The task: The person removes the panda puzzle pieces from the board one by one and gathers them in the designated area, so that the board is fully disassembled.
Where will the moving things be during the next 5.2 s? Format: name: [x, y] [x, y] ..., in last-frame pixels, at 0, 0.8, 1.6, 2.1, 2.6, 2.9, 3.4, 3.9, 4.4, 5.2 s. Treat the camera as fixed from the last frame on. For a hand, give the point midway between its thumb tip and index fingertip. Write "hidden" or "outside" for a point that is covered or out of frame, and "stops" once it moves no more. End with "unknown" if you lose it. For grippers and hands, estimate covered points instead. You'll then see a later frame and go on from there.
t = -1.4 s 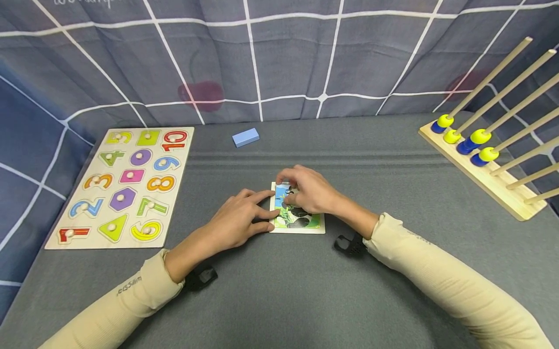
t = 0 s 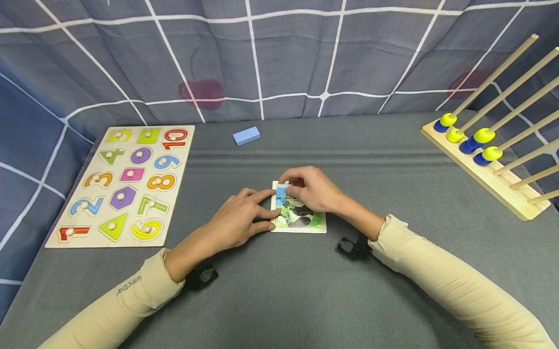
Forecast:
sky-blue corner puzzle piece: [282, 191] [291, 189] [329, 186] [344, 182] stops
right hand: [281, 189] [290, 188] [328, 181] [344, 178] [342, 185] [344, 181] [344, 182] [344, 182] [334, 181] [287, 195]

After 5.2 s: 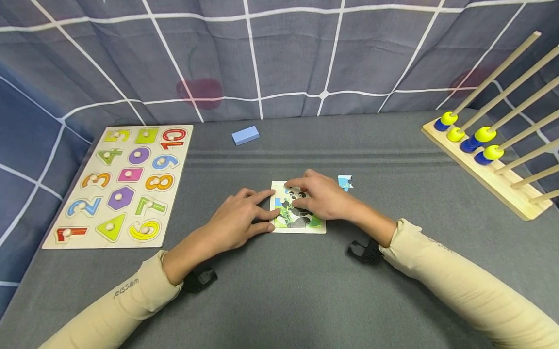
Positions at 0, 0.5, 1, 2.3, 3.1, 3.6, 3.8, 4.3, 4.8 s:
white panda forehead puzzle piece: [294, 192] [295, 192] [295, 191] [296, 190] [305, 186] [332, 184] [344, 183] [363, 184] [365, 181]
right hand: [286, 195] [287, 199] [287, 198] [295, 190] [304, 184] [330, 183] [342, 182] [363, 181] [366, 180]

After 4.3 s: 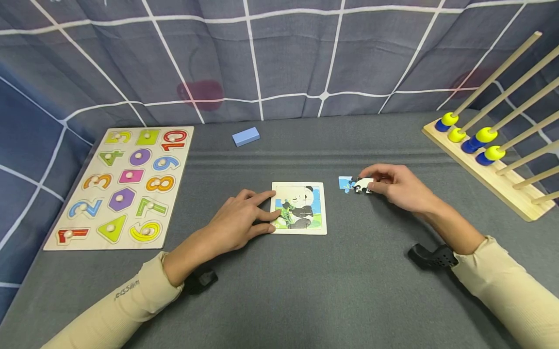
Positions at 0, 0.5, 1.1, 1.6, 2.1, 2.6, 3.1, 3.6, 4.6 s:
right hand: [363, 181] [366, 180] [364, 181] [365, 181] [365, 181] [365, 180] [341, 187] [305, 203] [306, 203]

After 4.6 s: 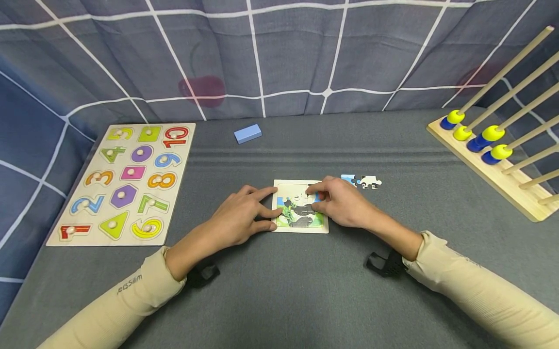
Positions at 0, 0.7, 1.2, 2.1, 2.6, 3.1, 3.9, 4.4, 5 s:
blue corner puzzle piece with panda ear: [314, 194] [315, 193] [315, 189] [318, 190] [347, 190] [381, 186] [390, 182] stops
right hand: [308, 201] [307, 202] [311, 188] [315, 189] [344, 188] [379, 182] [392, 179] stops

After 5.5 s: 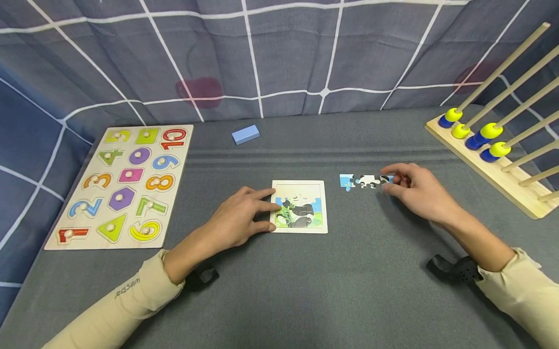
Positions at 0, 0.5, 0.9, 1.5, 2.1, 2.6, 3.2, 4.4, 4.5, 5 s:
blue and green bamboo puzzle piece: [284, 205] [284, 205] [284, 205] [284, 205] [284, 205] [283, 204] [283, 203] [291, 200] [296, 199] [319, 200]
right hand: [382, 179] [342, 192] [303, 203] [287, 209] [287, 210] [285, 209] [285, 209] [297, 200] [303, 199] [327, 199]

